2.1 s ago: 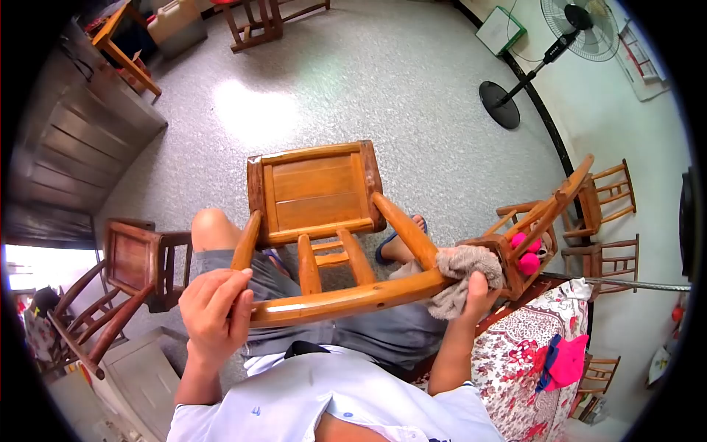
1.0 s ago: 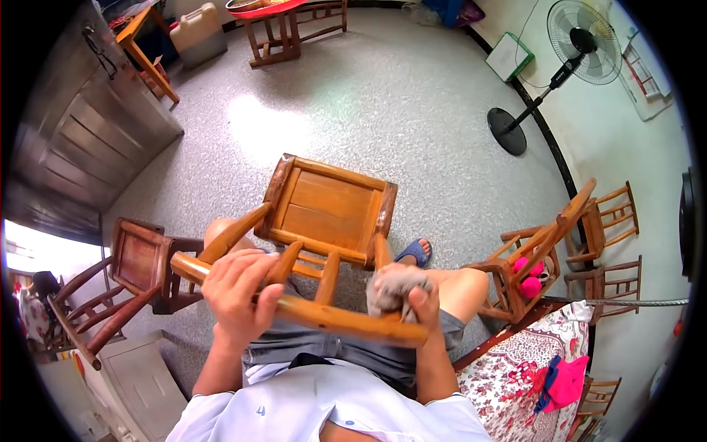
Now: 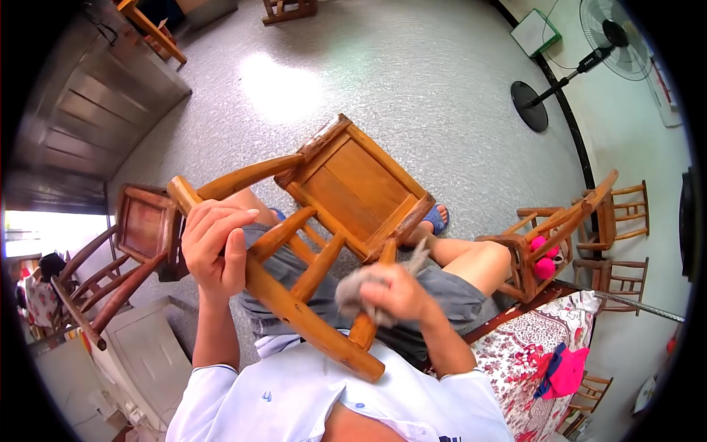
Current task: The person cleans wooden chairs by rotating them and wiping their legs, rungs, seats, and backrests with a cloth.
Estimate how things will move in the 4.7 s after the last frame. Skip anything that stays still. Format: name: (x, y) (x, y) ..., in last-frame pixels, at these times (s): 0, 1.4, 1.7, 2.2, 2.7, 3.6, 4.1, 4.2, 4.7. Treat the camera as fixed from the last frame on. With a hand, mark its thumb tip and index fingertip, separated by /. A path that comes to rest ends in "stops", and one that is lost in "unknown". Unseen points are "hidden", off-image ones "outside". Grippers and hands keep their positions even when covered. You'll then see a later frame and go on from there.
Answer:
small honey-brown wooden chair: (337, 212) (338, 204) (349, 199) (347, 204) (345, 193) (333, 182) (319, 201) (308, 203) (310, 213)
grey-brown cloth: (359, 290) (296, 276) (323, 226) (311, 282) (329, 215) (287, 200) (258, 259) (235, 285) (259, 240)
left hand: (244, 227)/(250, 215) (239, 226)/(247, 218) (242, 227)/(250, 220) (237, 228)/(246, 221) (234, 227)/(244, 218) (208, 266)/(210, 193) (197, 275)/(197, 194) (162, 283)/(194, 198) (305, 317)/(304, 286)
right hand: (358, 293)/(351, 299) (318, 289)/(295, 267) (342, 235)/(327, 217) (337, 303)/(309, 282) (347, 228)/(334, 218) (311, 216)/(297, 200) (293, 293)/(258, 271) (285, 358)/(237, 342) (322, 348)/(295, 314)

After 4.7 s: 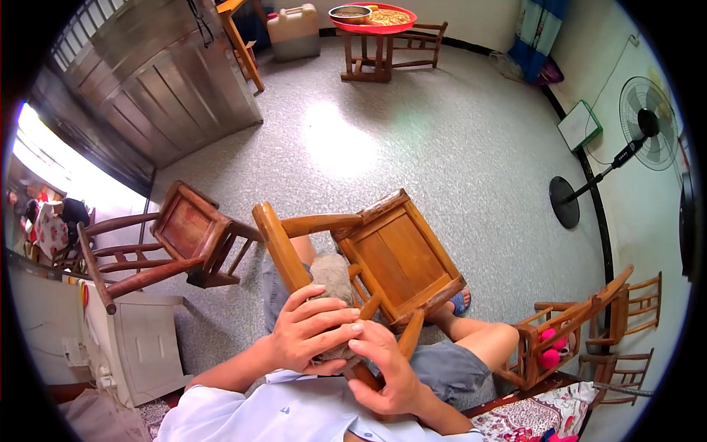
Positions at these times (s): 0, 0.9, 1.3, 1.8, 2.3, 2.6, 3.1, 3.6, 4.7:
small honey-brown wooden chair: (378, 272) (395, 273) (409, 276) (413, 272) (413, 268) (420, 273) (431, 280) (425, 280) (450, 275)
grey-brown cloth: (329, 282) (271, 199) (270, 201) (265, 207) (278, 207) (282, 209) (260, 220) (197, 231) (420, 357)
left hand: (348, 353)/(358, 327) (237, 177)/(252, 187) (248, 183)/(272, 181) (244, 198)/(252, 191) (263, 208)/(258, 192) (274, 179)/(280, 171) (242, 217)/(250, 212) (170, 217)/(174, 186) (391, 342)/(406, 323)
right hand: (352, 382)/(347, 347) (352, 376)/(334, 343) (357, 377)/(342, 344) (355, 381)/(339, 348) (352, 373)/(337, 342) (352, 372)/(338, 343) (359, 382)/(343, 353) (367, 390)/(352, 352) (380, 383)/(395, 350)

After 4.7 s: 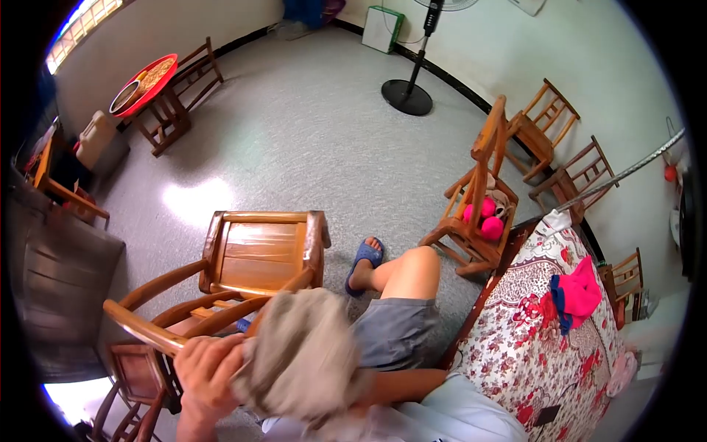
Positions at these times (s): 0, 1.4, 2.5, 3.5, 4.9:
small honey-brown wooden chair: (249, 278) (204, 258) (191, 262) (189, 259) (205, 280)
grey-brown cloth: (300, 356) (288, 193) (275, 235) (264, 318) (296, 264)
left hand: (249, 366)/(239, 347) (134, 321)/(120, 318) (111, 306)/(103, 304) (104, 298)/(98, 299) (96, 213)/(99, 215)
right hand: (287, 399)/(268, 367) (272, 208)/(270, 198) (274, 247)/(275, 232) (277, 323)/(263, 321) (295, 271)/(290, 263)

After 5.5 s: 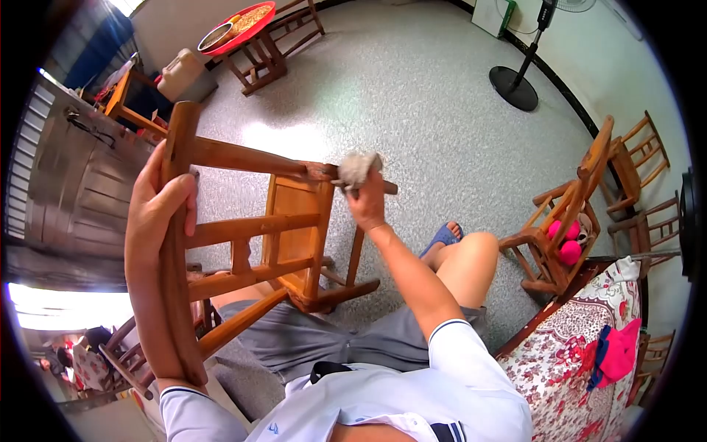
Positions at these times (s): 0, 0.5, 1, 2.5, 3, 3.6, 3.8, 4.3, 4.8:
small honey-brown wooden chair: (293, 238) (279, 246) (279, 236) (268, 216) (267, 209) (265, 209) (267, 210) (291, 224) (342, 225)
grey-brown cloth: (357, 170) (365, 176) (345, 270) (315, 270) (323, 263) (335, 255) (290, 312) (333, 298) (347, 291)
left hand: (189, 174)/(191, 139) (163, 193)/(168, 165) (166, 153)/(173, 148) (163, 120)/(164, 132) (178, 105)/(180, 115) (165, 116)/(168, 127) (171, 106)/(172, 104) (236, 230)/(261, 216) (312, 253)/(300, 233)
right hand: (347, 184)/(354, 168) (358, 186)/(359, 172) (351, 277)/(345, 269) (309, 291)/(318, 272) (334, 278)/(333, 270) (341, 267)/(336, 251) (304, 327)/(284, 313) (335, 298)/(328, 285) (354, 289)/(350, 279)

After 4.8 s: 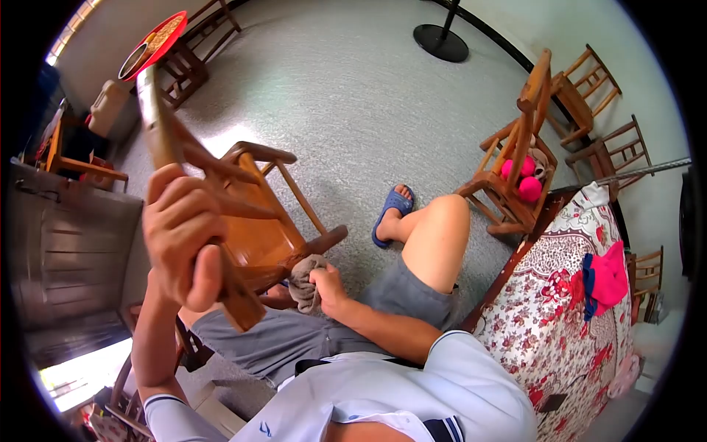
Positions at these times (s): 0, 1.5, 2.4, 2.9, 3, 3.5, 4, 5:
small honey-brown wooden chair: (249, 215) (194, 238) (199, 238) (204, 234) (202, 232) (205, 231) (204, 228) (194, 191)
grey-brown cloth: (305, 281) (275, 148) (280, 187) (312, 209) (303, 209) (307, 209) (302, 215) (308, 239)
left hand: (222, 253)/(211, 235) (74, 302)/(91, 301) (67, 292)/(87, 290) (62, 278)/(82, 277) (60, 273)/(79, 271) (63, 270)/(80, 271) (53, 252)/(67, 241) (110, 213)/(106, 187)
right hand: (311, 277)/(304, 268) (275, 148)/(274, 138) (290, 173)/(284, 163) (319, 211)/(318, 195) (307, 221)/(306, 206) (321, 218)/(317, 203) (296, 241)/(297, 227) (312, 239)/(308, 231)

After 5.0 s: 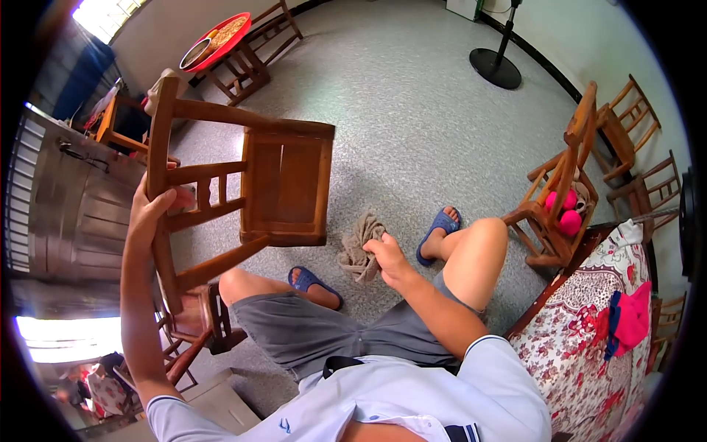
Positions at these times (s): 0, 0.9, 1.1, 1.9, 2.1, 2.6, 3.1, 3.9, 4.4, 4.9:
small honey-brown wooden chair: (263, 183) (293, 214) (307, 219) (308, 212) (306, 212) (303, 210) (309, 204) (312, 212) (296, 220) (286, 228)
grey-brown cloth: (360, 245) (367, 235) (385, 235) (393, 214) (389, 191) (358, 194) (352, 211) (358, 237) (280, 299) (282, 306)
left hand: (176, 188)/(173, 165) (192, 205)/(192, 192) (219, 231)/(216, 214) (224, 235)/(226, 220) stops
right hand: (364, 245)/(361, 238) (364, 245)/(359, 237) (371, 247)/(368, 236) (390, 214)/(394, 208) (389, 171)/(392, 169) (385, 194)/(391, 168) (365, 225)/(363, 216) (367, 234)/(364, 226) (288, 372)/(289, 349) (295, 322)/(299, 311)

